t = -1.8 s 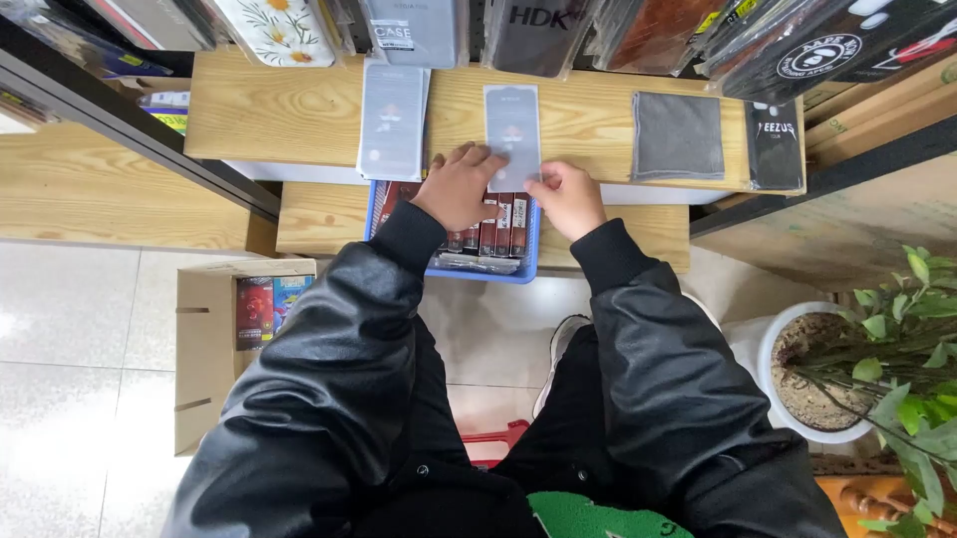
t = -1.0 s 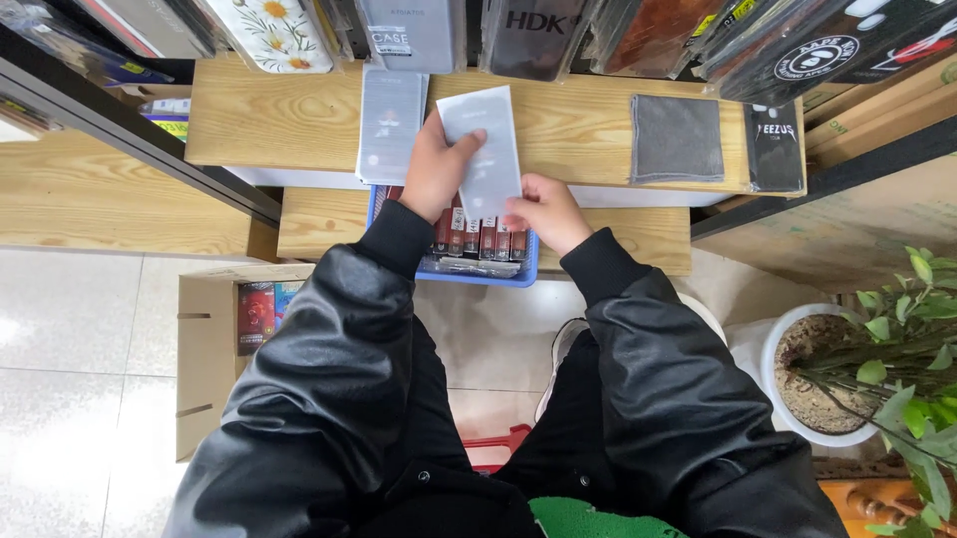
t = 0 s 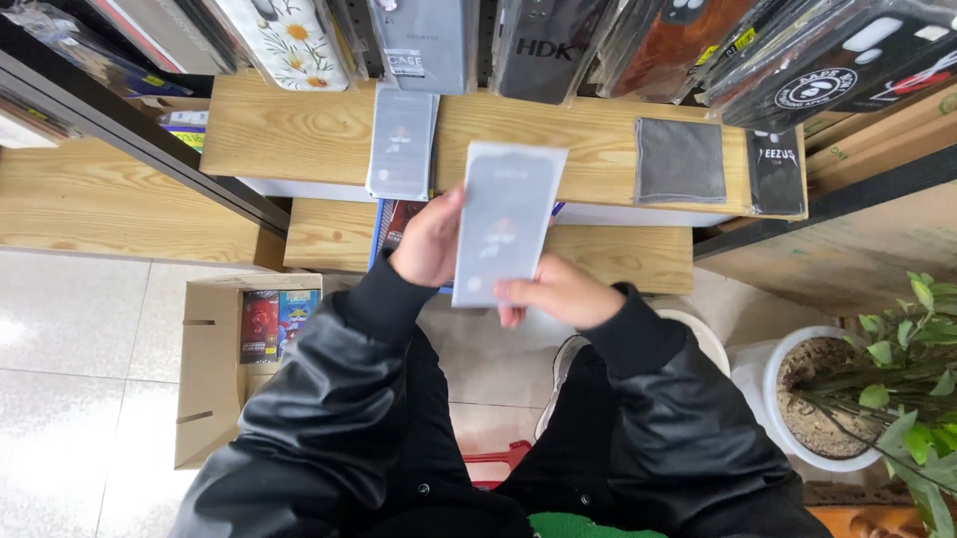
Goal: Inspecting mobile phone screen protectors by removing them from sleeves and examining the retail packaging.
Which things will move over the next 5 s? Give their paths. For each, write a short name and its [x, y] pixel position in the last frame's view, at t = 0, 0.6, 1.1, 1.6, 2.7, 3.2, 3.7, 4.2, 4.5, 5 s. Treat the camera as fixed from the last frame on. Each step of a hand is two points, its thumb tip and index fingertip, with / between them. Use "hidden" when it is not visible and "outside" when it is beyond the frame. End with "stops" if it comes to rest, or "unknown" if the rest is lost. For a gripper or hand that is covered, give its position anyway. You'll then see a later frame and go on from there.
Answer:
translucent white protector sleeve: [505, 226] [506, 248] [484, 241] [526, 352] [521, 401] [503, 407] [484, 378] [476, 362] [466, 362] [488, 398]
tempered glass screen protector with cartoon backing: [505, 226] [508, 238] [485, 219] [539, 325] [622, 270] [517, 351] [487, 370] [477, 357] [466, 356] [491, 394]
left hand: [469, 189]/[511, 180] [491, 195]/[557, 235] [442, 197]/[526, 220] [526, 307]/[576, 316] [510, 347]/[578, 399] [481, 322]/[559, 353] [446, 302]/[531, 321] [432, 287]/[509, 292] [419, 290]/[507, 303] [462, 332]/[526, 343]
right hand: [492, 290]/[500, 320] [485, 298]/[491, 296] [565, 219]/[539, 219] [577, 254]/[573, 264] [717, 219]/[646, 178] [558, 283]/[510, 247] [542, 367]/[525, 286] [475, 458]/[452, 388] [460, 510]/[426, 452] [518, 422]/[500, 354]

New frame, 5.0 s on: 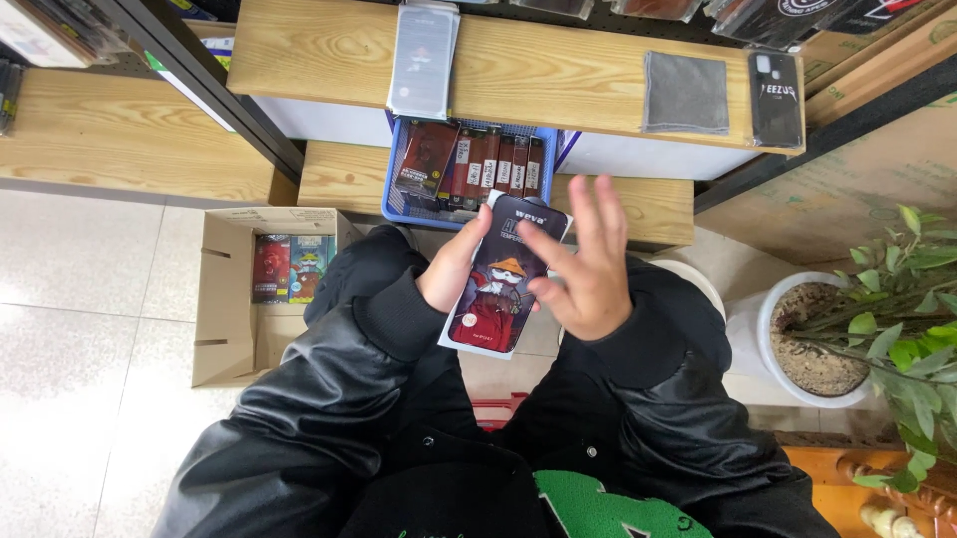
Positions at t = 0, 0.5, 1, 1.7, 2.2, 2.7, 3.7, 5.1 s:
translucent white protector sleeve: [504, 276] [487, 257] [500, 253] [514, 119] [506, 142] [512, 166] [503, 150] [512, 192]
tempered glass screen protector with cartoon backing: [507, 273] [488, 248] [500, 244] [515, 110] [509, 136] [521, 164] [505, 145] [520, 186]
left hand: [482, 210]/[540, 228] [446, 187]/[522, 199] [469, 165]/[540, 181] [488, 21]/[549, 52] [470, 64]/[539, 84] [516, 98]/[569, 148] [469, 81]/[538, 97] [507, 125]/[560, 165]
right hand: [533, 289]/[518, 227] [486, 362]/[460, 309] [509, 288]/[486, 229] [521, 151]/[517, 66] [495, 218]/[466, 161] [565, 160]/[545, 88] [485, 236]/[456, 183] [567, 193]/[563, 108]

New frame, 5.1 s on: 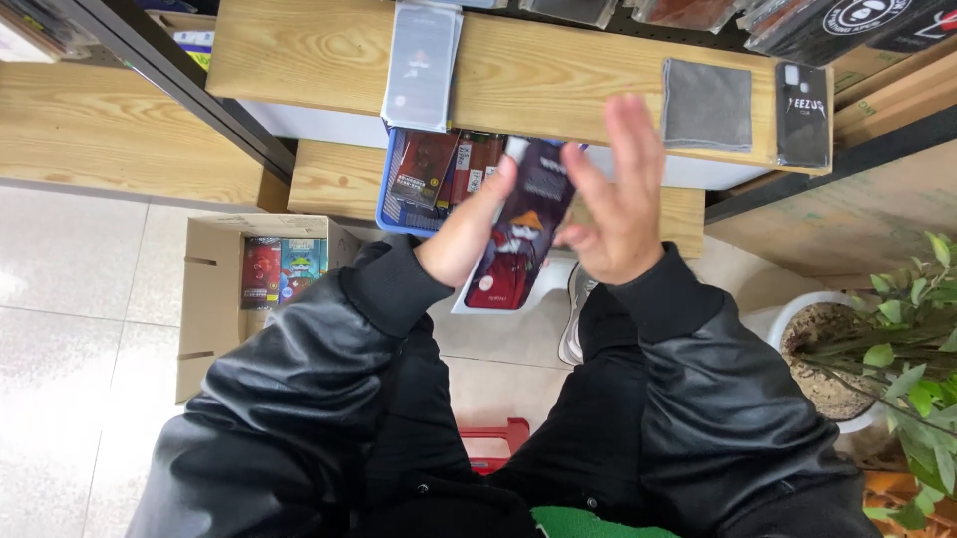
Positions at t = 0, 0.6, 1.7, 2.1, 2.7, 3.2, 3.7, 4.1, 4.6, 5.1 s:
translucent white protector sleeve: [513, 232] [487, 205] [514, 237] [511, 234] [511, 223] [490, 189] [454, 172] [428, 156] [448, 177] [442, 177]
tempered glass screen protector with cartoon backing: [522, 226] [487, 186] [526, 234] [521, 228] [520, 215] [490, 175] [450, 156] [421, 141] [455, 163] [437, 160]
left hand: [509, 161]/[567, 201] [428, 130]/[523, 146] [509, 171]/[575, 179] [495, 170]/[566, 184] [486, 150]/[546, 163] [439, 121]/[492, 104] [376, 104]/[498, 106] [338, 99]/[431, 72] [374, 106]/[414, 61] [356, 107]/[413, 71]
right hand: [574, 241]/[572, 147] [482, 328]/[443, 272] [571, 239]/[557, 149] [575, 232]/[572, 139] [571, 214]/[582, 121] [552, 253]/[533, 162] [552, 268]/[508, 195] [539, 290]/[492, 227] [511, 331]/[472, 260] [540, 300]/[511, 219]

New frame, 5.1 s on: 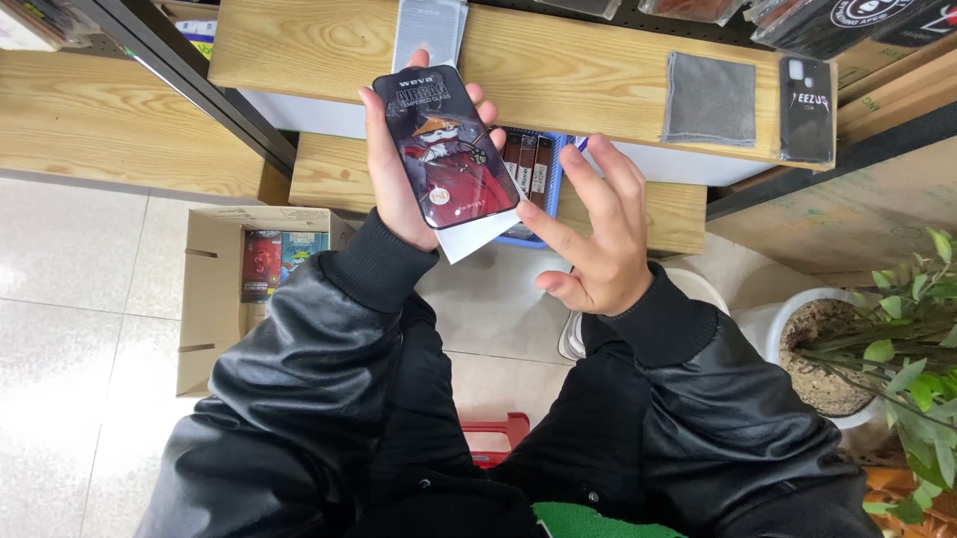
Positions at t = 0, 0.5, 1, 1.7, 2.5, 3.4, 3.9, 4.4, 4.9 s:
translucent white protector sleeve: [450, 164] [474, 173] [491, 201] [515, 222] [504, 186] [503, 173] [506, 177] [504, 173] [525, 175]
tempered glass screen protector with cartoon backing: [446, 146] [472, 161] [518, 193] [542, 222] [584, 206] [607, 201] [607, 198] [610, 204] [626, 192]
left hand: [365, 91]/[424, 56] [399, 93]/[447, 70] [502, 145]/[511, 96] [576, 248]/[570, 131] [515, 136]/[524, 122] [507, 133]/[506, 144] [515, 134]/[510, 138] [508, 133]/[504, 135] [521, 168]/[515, 175]
right hand: [549, 288]/[520, 207] [531, 321]/[492, 248] [539, 300]/[499, 230] [579, 224]/[577, 145] [642, 166]/[577, 121] [685, 157]/[578, 141] [682, 144]/[579, 130] [692, 160]/[575, 149] [699, 169]/[613, 124]

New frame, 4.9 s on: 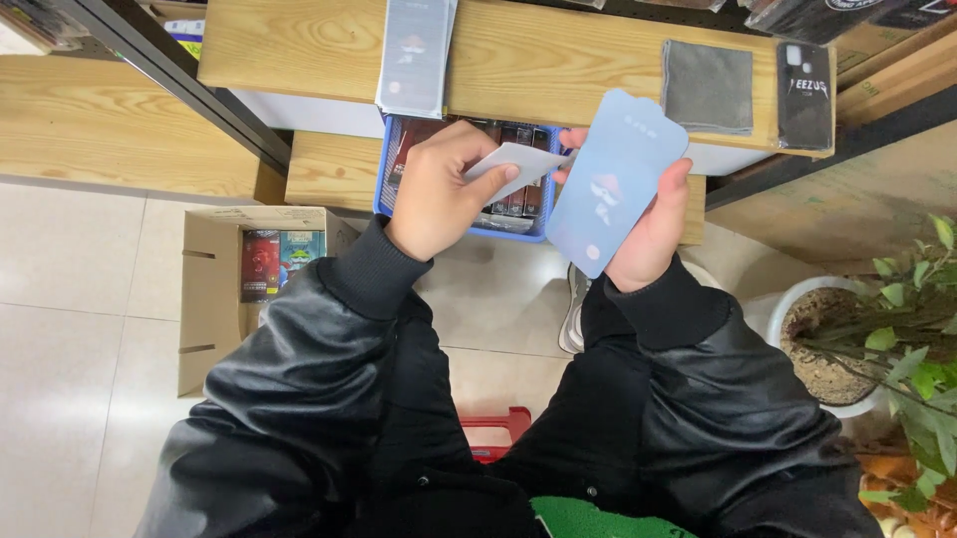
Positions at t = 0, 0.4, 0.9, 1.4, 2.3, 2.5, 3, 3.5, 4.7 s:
tempered glass screen protector with cartoon backing: [616, 184] [605, 189] [597, 196] [597, 196] [651, 151] [656, 151] [662, 152] [660, 153] [529, 170]
left hand: [510, 162]/[504, 169] [512, 171]/[500, 182] [510, 174]/[493, 182] [508, 174]/[487, 178] [500, 185]/[497, 189] [504, 182]/[496, 188] [502, 183]/[496, 185] [503, 184]/[500, 191] [523, 170]/[517, 170]
right hand: [689, 159]/[602, 115] [665, 180]/[612, 125] [648, 207]/[603, 132] [649, 198]/[606, 128] [762, 128]/[720, 92] [767, 129]/[729, 91] [775, 133]/[734, 93] [771, 131]/[734, 91] [537, 181]/[556, 126]

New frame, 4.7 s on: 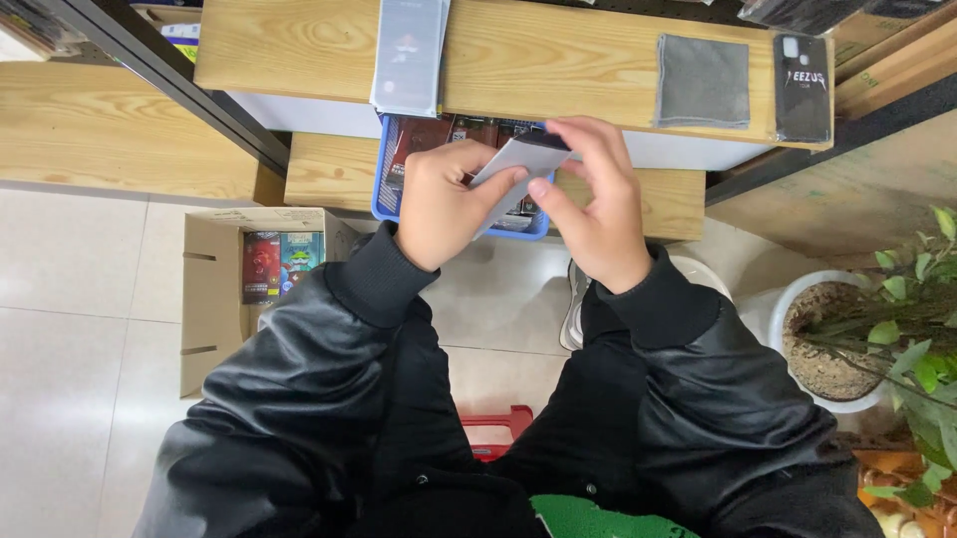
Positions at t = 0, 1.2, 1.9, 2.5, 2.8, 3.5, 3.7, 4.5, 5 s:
translucent white protector sleeve: [513, 176] [493, 197] [510, 207] [505, 224] [517, 230] [479, 188] [480, 190] [419, 67] [413, 49]
tempered glass screen protector with cartoon backing: [523, 167] [493, 197] [510, 207] [505, 224] [517, 230] [479, 191] [480, 193] [419, 67] [413, 49]
left hand: [517, 167]/[512, 168] [467, 118]/[476, 145] [491, 137]/[499, 166] [507, 151]/[508, 188] [545, 192]/[530, 191] [459, 110]/[468, 135] [426, 98]/[439, 125] [411, 69]/[396, 43] [413, 44]/[380, 26]
right hand: [531, 178]/[549, 122] [469, 269]/[457, 269] [497, 214]/[484, 207] [534, 178]/[529, 216] [556, 162]/[542, 214] [483, 235]/[473, 246] [503, 240]/[498, 249] [505, 223]/[507, 231] [522, 219]/[523, 212]

